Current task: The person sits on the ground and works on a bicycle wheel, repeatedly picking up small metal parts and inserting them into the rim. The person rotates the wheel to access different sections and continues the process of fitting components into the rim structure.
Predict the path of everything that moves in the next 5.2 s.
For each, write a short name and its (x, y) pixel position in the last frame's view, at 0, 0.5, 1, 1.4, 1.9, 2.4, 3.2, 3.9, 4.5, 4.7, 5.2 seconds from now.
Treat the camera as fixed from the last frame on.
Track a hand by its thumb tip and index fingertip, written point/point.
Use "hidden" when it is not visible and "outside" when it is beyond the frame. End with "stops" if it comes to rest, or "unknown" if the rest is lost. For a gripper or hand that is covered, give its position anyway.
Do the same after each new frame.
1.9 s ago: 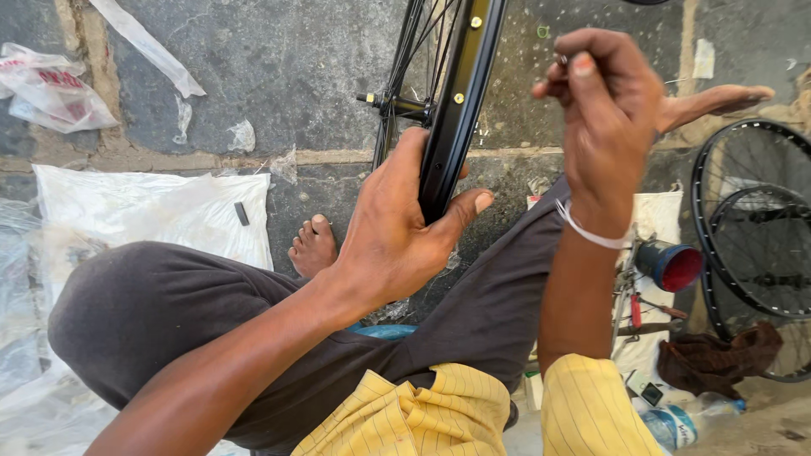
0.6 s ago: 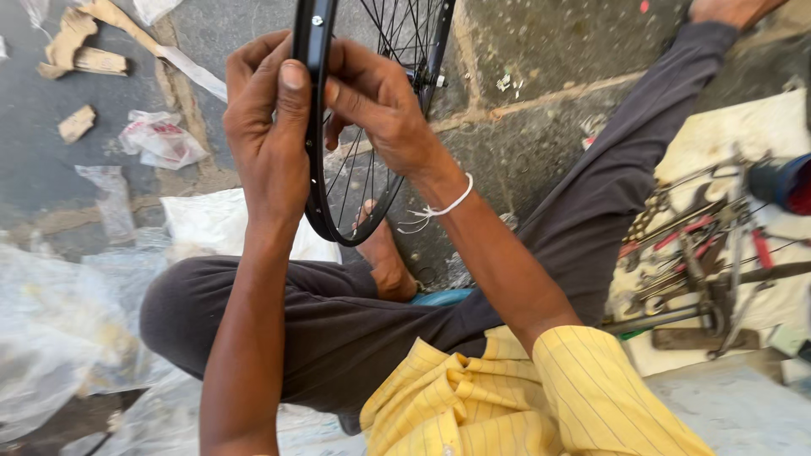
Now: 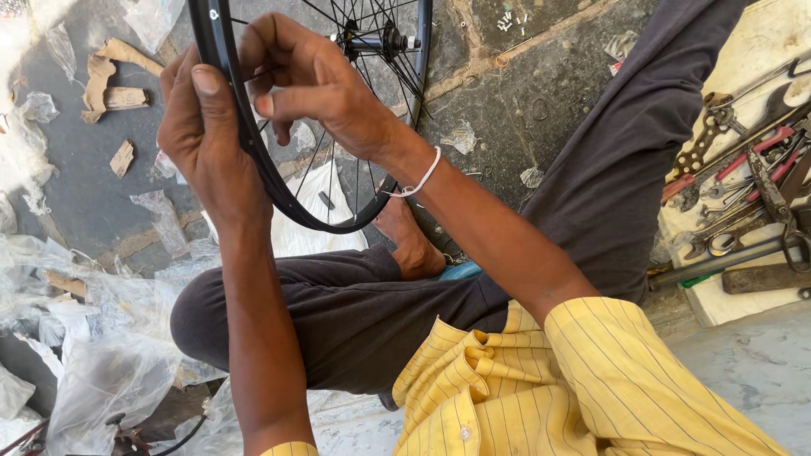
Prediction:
black spoked bicycle wheel: (336, 57) (346, 56) (337, 16) (346, 0) outside (349, 3) (356, 5) (340, 71) (353, 54) (338, 79) (368, 59)
left hand: (209, 77)/(232, 44) (224, 88)/(243, 56) (340, 85)/(305, 38) (373, 78)/(332, 49) (366, 67)/(327, 42) (390, 77)/(343, 32) (408, 107)/(368, 90) (435, 74)/(383, 60) (361, 22)/(358, 44) (303, 45)/outside (255, 64)/(268, 27)
right hand: (267, 93)/(245, 75) (279, 108)/(274, 85) (378, 68)/(362, 53) (390, 22)/(403, 40) (392, 17)/(402, 32) (389, 37)/(376, 1) (531, 17)/(537, 11) (365, 66)/(321, 17) (377, 4)/outside (349, 61)/(320, 33) (294, 73)/(277, 80)

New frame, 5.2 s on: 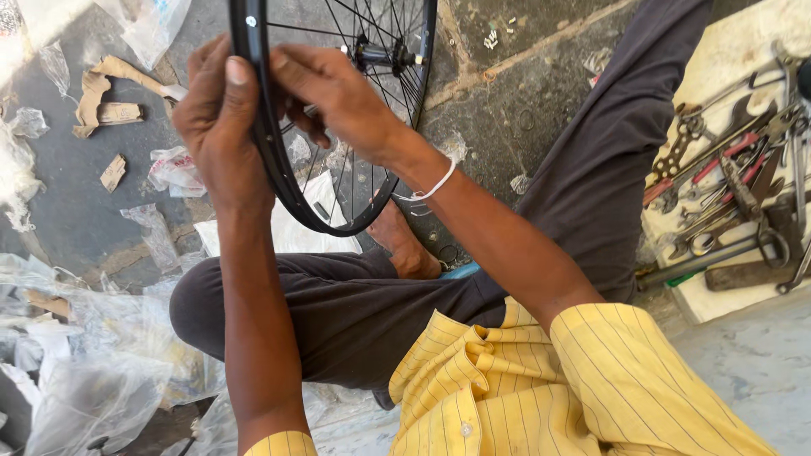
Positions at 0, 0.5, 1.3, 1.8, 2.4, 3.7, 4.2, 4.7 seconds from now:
black spoked bicycle wheel: (348, 66) (357, 63) (363, 60) (339, 32) outside (325, 55) (335, 66) (356, 54)
left hand: (238, 66)/(252, 34) (237, 67)/(264, 49) (283, 95)/(264, 42) (378, 47)/(329, 39) (390, 52)/(346, 48) (403, 62)/(371, 55) (281, 58)/(283, 19) (242, 71)/(269, 54)
right hand: (277, 77)/(261, 84) (279, 85)/(263, 91) (298, 55)/(289, 50) outside (517, 7)/outside (353, 67)/(328, 19) (320, 69)/(304, 57) (282, 84)/(263, 78)

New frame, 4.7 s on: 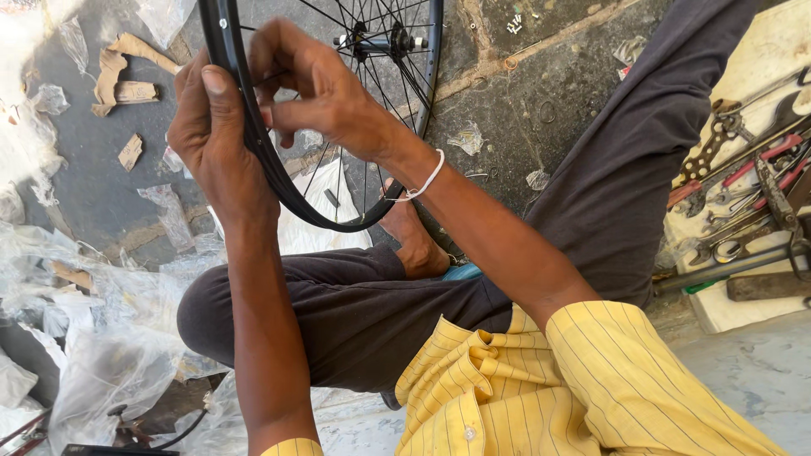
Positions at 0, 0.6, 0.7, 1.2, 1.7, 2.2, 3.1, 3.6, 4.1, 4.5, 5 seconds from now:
black spoked bicycle wheel: (342, 57) (346, 60) (347, 59) (357, 7) outside (381, 17) outside (348, 36) (347, 36) (355, 35) (392, 35)
left hand: (217, 80)/(249, 58) (225, 81)/(257, 66) (228, 80)/(258, 63) (357, 70)/(314, 44) (405, 65)/(360, 35) (410, 86)/(385, 29) (437, 80)/(401, 72) (449, 92)/(411, 59) (396, 60)/(392, 47) (302, 43)/(307, 0) (286, 43)/(296, 13)
right hand: (262, 91)/(245, 83) (272, 73)/(254, 92) (267, 80)/(251, 93) (400, 68)/(397, 71) (405, 22)/(416, 33) (408, 40)/(384, 24) outside (383, 70)/(335, 17) outside (346, 18)/(315, 23) (330, 21)/(310, 50)

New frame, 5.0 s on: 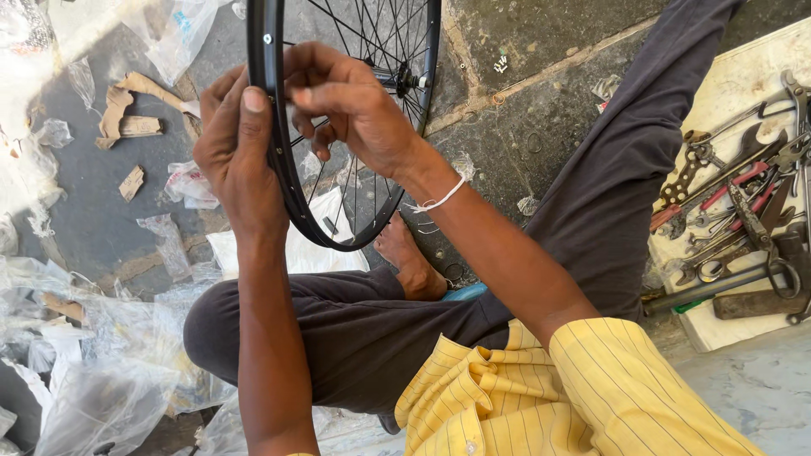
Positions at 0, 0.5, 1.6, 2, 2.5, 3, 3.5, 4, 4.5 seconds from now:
black spoked bicycle wheel: (355, 82) (357, 78) (340, 57) (333, 45) (368, 47) (349, 86) (369, 87) (353, 85) (371, 78)
small silver spoke nipple: hidden hidden hidden hidden (503, 5) (369, 88) (395, 27) hidden hidden
left hand: (254, 92)/(266, 63) (255, 97)/(270, 76) (369, 135)/(331, 102) (387, 109)/(347, 113) (432, 123)/(395, 108) (435, 121)/(394, 112) (437, 113)/(416, 93) (290, 90)/(288, 44) (271, 99)/(279, 67)
right hand: (297, 71)/(279, 95) (290, 87)/(274, 106) outside (519, 61)/(517, 51) (501, 3)/outside (395, 116)/(370, 82) (397, 87)/(384, 46) (339, 95)/(313, 75) (312, 111)/(294, 100)

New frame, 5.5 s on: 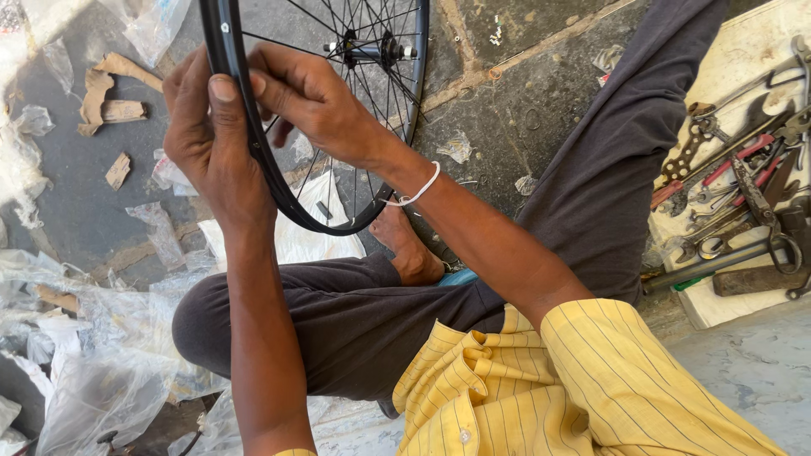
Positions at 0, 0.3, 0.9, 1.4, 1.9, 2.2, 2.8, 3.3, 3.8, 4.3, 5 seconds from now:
black spoked bicycle wheel: (332, 61) (327, 37) (338, 23) (326, 32) (326, 32) (320, 35) (312, 12) (325, 34) (348, 85) (347, 94) (337, 71)
small silver spoke nipple: hidden hidden hidden hidden hidden hidden hidden outside (358, 59) (351, 93) hidden
left hand: (220, 88)/(222, 48) (257, 82)/(239, 74) (349, 79)/(316, 59) (313, 52)/(282, 39) (338, 61)/(309, 17) (361, 75)/(309, 54) (376, 125)/(325, 103) (394, 92)/(354, 93) (446, 126)/(399, 116) (445, 125)/(408, 111) (302, 92)/(291, 36)
right hand: (257, 91)/(239, 86) (360, 60)/(361, 51) (388, 84)/(399, 82) (400, 69)/(410, 77) (388, 57)/(382, 60) outside (503, 9)/(507, 3) outside (400, 107)/(352, 45) (390, 119)/(341, 86) (361, 69)/(326, 58)

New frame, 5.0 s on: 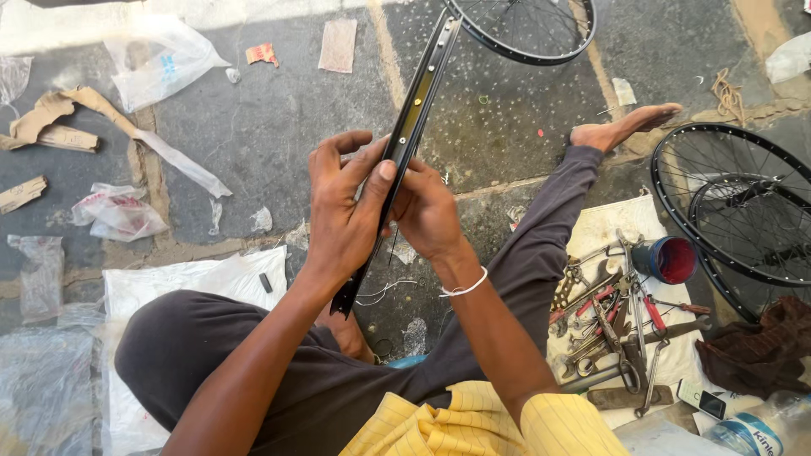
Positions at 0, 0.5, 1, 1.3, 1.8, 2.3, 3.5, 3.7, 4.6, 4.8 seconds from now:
black spoked bicycle wheel: (399, 165) (396, 172) (392, 168) (392, 157) (392, 155) (387, 147) (373, 150) (370, 158) (378, 189) (376, 187)
small silver spoke nipple: hidden hidden hidden hidden hidden hidden hidden (450, 187) (405, 183) (411, 155)
left hand: (390, 166)/(388, 135) (386, 173)/(384, 144) (381, 170)/(379, 143) (391, 189)/(358, 138) (398, 198)/(375, 181) (418, 207)/(375, 158) (412, 209)/(384, 188) (416, 213)/(387, 192) (440, 219)/(412, 201) (429, 207)/(407, 197)
right hand: (407, 170)/(380, 157) (401, 180)/(378, 163) (392, 188)/(376, 159) (401, 179)/(383, 134) (439, 174)/(439, 156) (454, 174)/(455, 168) (450, 201)/(454, 196) (449, 183)/(451, 181) (415, 204)/(404, 173) (420, 186)/(424, 159)

